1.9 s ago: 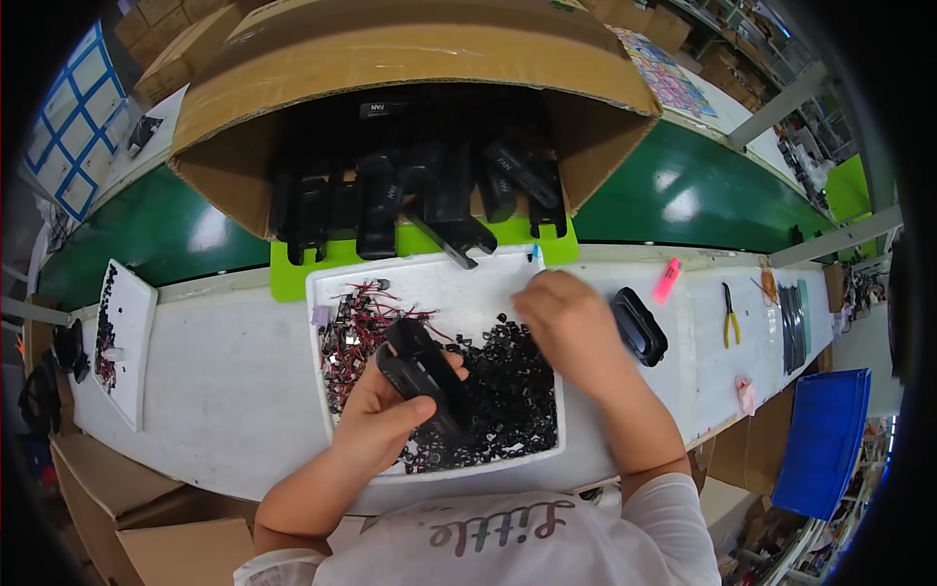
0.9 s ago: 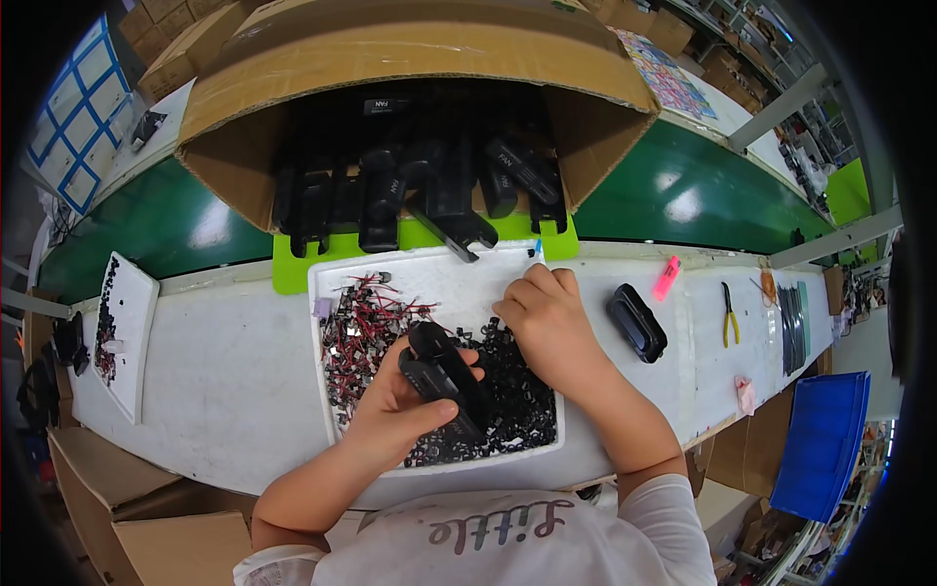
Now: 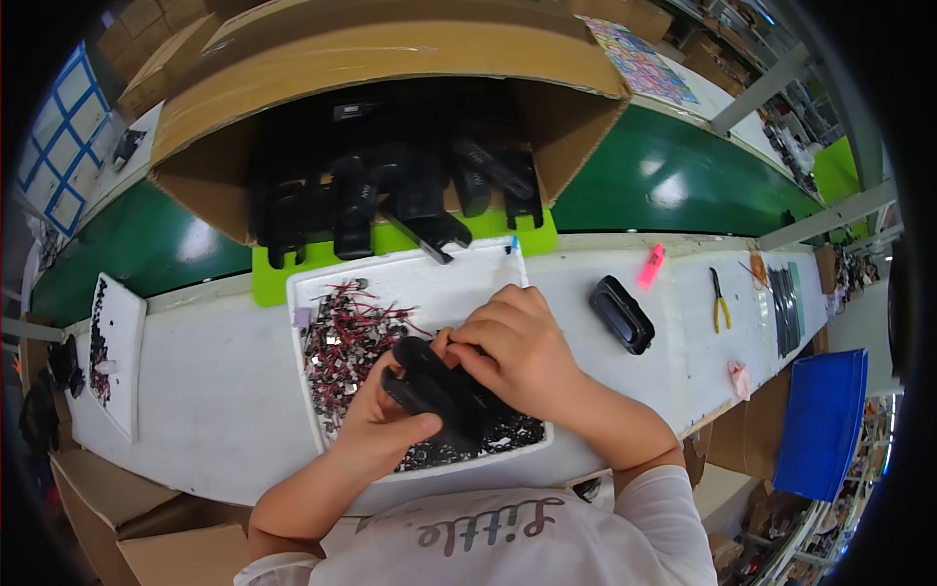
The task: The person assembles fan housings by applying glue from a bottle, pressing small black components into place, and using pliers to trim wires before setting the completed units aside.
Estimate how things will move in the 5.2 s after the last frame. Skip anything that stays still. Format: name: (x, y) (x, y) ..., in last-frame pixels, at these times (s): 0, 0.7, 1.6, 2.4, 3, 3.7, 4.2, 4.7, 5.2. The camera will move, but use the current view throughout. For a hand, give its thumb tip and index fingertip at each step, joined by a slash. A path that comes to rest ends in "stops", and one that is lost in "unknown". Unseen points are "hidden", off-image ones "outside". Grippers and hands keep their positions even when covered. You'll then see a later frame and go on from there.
black plastic fan housing: (435, 393) (442, 410) (432, 381) (424, 359) (396, 365) (366, 364) (397, 388) (406, 396) (424, 403)
glue bottle with blue nozzle: (514, 270) (514, 270) (514, 270) (514, 270) (514, 270) (514, 270) (514, 270) (504, 282) (550, 321)
left hand: (438, 423)/(426, 341) (464, 451)/(436, 368) (436, 404)/(419, 330) (422, 374)/(409, 310) (387, 385)/(375, 304) (348, 377)/(351, 312) (386, 404)/(389, 329) (391, 412)/(407, 344) (414, 420)/(425, 344)
right hand: (466, 352)/(463, 337) (449, 400)/(454, 388) (585, 304)/(594, 299) unknown

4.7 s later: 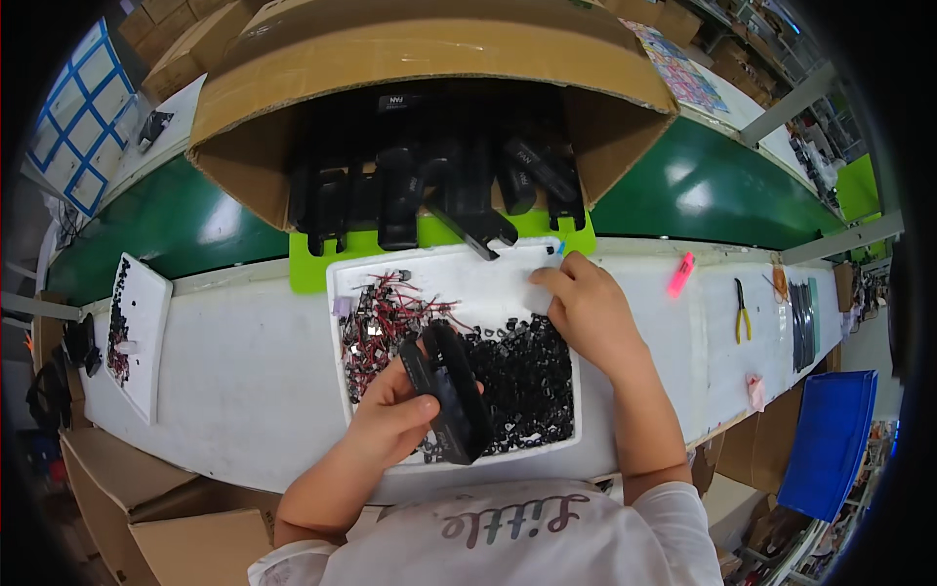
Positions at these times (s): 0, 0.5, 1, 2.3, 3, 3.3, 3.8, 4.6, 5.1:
black plastic fan housing: (447, 390) (464, 397) (473, 423) (442, 382) (458, 390) (455, 388) (452, 392) (441, 421) (442, 385)
glue bottle with blue nozzle: (548, 283) (592, 320) (586, 419) (525, 277) stops
left hand: (433, 405)/(448, 338) (456, 413)/(467, 339) (467, 446)/(476, 358) (450, 429)/(431, 347) (441, 417)/(455, 339) (432, 414)/(472, 359) (425, 407)/(471, 363) (478, 453)/(435, 378) (455, 425)/(425, 352)
right hand: (564, 300)/(543, 279) (563, 323)/(581, 298) (544, 428)/(546, 398) (558, 277)/(541, 256) (507, 360)/(507, 347) (504, 377)/(503, 365) (513, 383)/(507, 372) (495, 403)/(501, 394) (518, 352)/(520, 344)

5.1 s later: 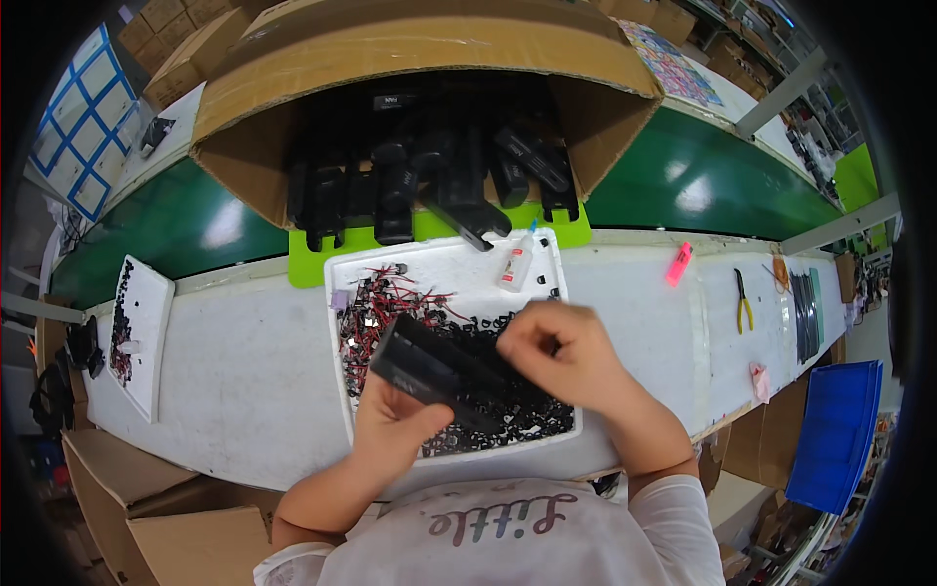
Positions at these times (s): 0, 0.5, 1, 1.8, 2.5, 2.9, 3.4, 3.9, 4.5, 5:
black plastic fan housing: (439, 374) (434, 362) (427, 363) (417, 362) (348, 339) (377, 345) (383, 345) (432, 385) (439, 396) (447, 398)
glue bottle with blue nozzle: (517, 264) (532, 268) (591, 397) (610, 349) (536, 266) stops
left hand: (453, 414)/(423, 341) (435, 389)/(423, 332) (430, 396)/(418, 337) (426, 389)/(406, 329) (319, 334)/(340, 312) (371, 328)/(405, 302) (370, 328)/(409, 306) (421, 358)/(454, 335) (433, 368)/(466, 348) (436, 364)/(474, 361)
right hand: (516, 341)/(518, 333) (541, 285)/(527, 260) (536, 414)/(550, 381) (565, 361)/(569, 335) (479, 310)/(484, 305) (482, 315)/(486, 310) (463, 309)/(459, 298) (479, 347)/(477, 343) (477, 357)/(472, 342) (484, 359)/(466, 326)

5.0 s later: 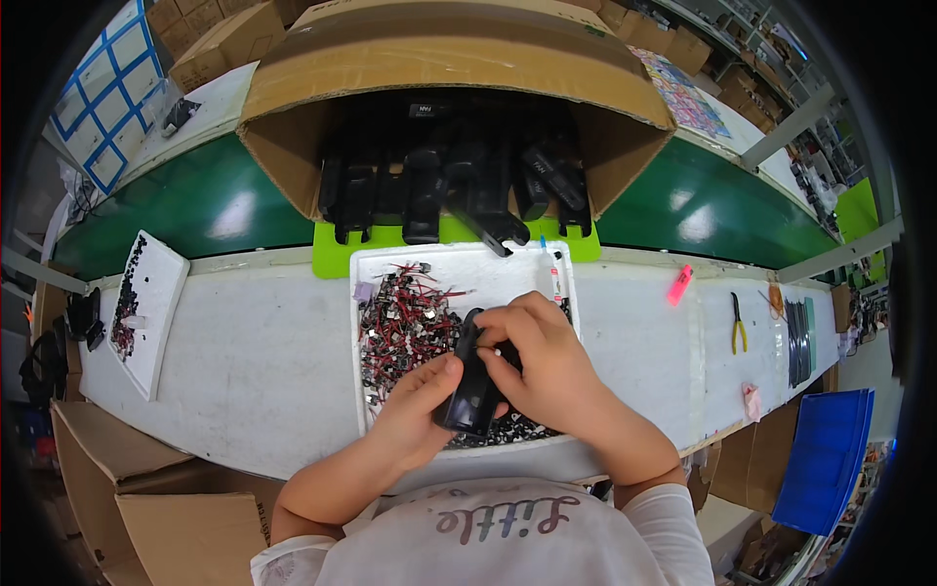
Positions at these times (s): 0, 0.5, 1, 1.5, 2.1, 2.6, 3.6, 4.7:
black plastic fan housing: (473, 379) (536, 359) (666, 216) (686, 207) stops
black plastic fan housing: (356, 198) (356, 198) (356, 200) (489, 347) (451, 351) (422, 338) (470, 391) (467, 398)
pink lighter: (678, 286) (678, 286) (678, 286) (678, 286) (685, 268) (606, 343) (613, 337) (613, 337)
left hand: (451, 358)/(485, 358) (493, 332)/(514, 334) (348, 233)/(327, 225) (407, 318)/(416, 307) (422, 348)/(434, 304) (377, 322)/(404, 288) (451, 394)/(476, 337) (431, 386)/(477, 344)
right hand: (495, 357)/(482, 323) (538, 426)/(540, 407) (663, 237)/(664, 234) (506, 381)/(526, 287) (622, 275)/(632, 261) (602, 336)/(602, 317) (508, 349)/(511, 341) (514, 364)/(507, 344)

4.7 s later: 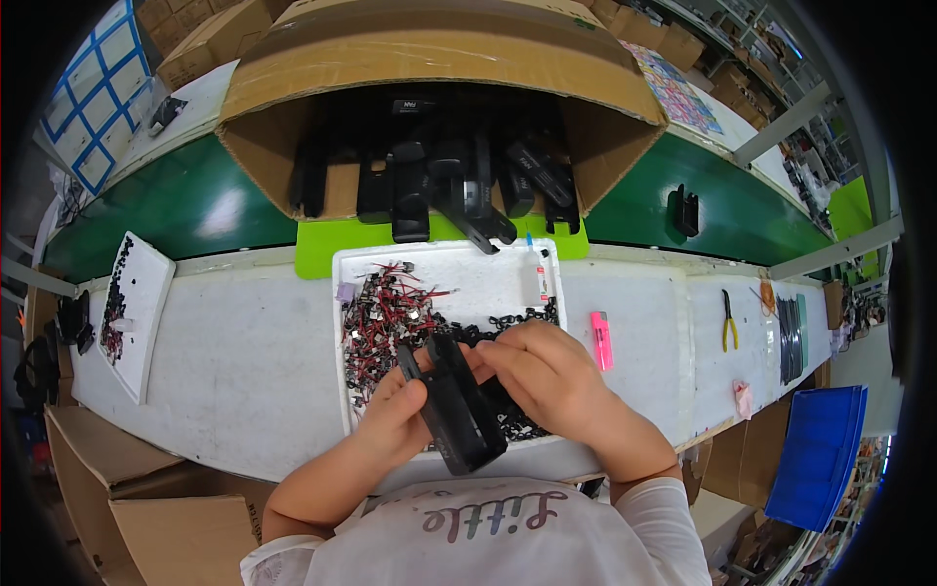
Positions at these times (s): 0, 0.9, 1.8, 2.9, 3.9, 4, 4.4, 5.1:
black plastic fan housing: (452, 401) (469, 392) (468, 392) (463, 399) (417, 389) (419, 390) (406, 356) (417, 367)
glue bottle with blue nozzle: (534, 277) (534, 277) (542, 279) (559, 391) (523, 289) stops
left hand: (416, 388)/(464, 344) (479, 433)/(467, 348) (468, 412)/(462, 334) (457, 410)/(458, 341) (435, 489)/(411, 324) (439, 474)/(412, 324) (417, 381)/(437, 332) (421, 392)/(456, 338)
right hand: (502, 365)/(494, 345) (494, 374)/(500, 360) (561, 284)/(551, 270) (511, 397)/(509, 373) (503, 328)/(496, 312) (504, 329)/(498, 315) (505, 324)/(503, 315) (495, 352)/(501, 341)

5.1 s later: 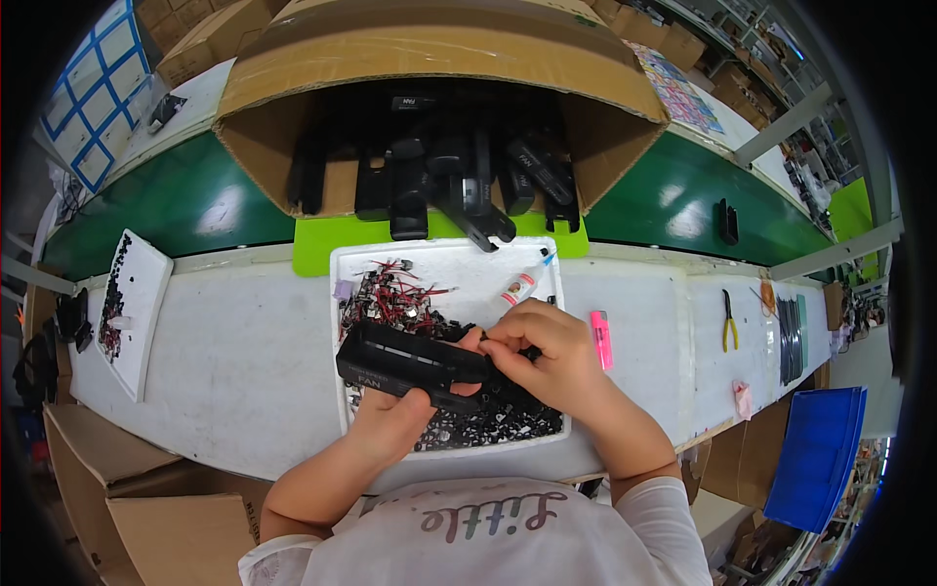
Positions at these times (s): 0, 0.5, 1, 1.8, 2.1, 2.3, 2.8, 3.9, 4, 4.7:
black plastic fan housing: (413, 366) (437, 412) (439, 415) (440, 418) (437, 403) (429, 367) (425, 368) (420, 386) (413, 382) (352, 322)
glue bottle with blue nozzle: (521, 286) (521, 286) (521, 286) (521, 286) (521, 286) (521, 286) (525, 292) (589, 392) (599, 374) hidden
left hand: (417, 392)/(453, 337) (484, 435)/(475, 365) unknown
right hand: (493, 351)/(498, 340) (493, 393)/(497, 380) (478, 388)/(486, 369) (477, 387)/(484, 375) (477, 376)/(487, 360) (473, 370)/(474, 357) (540, 301)/(526, 281) (529, 400)/(531, 367) (539, 382)/(542, 349) (463, 304)/(457, 290)

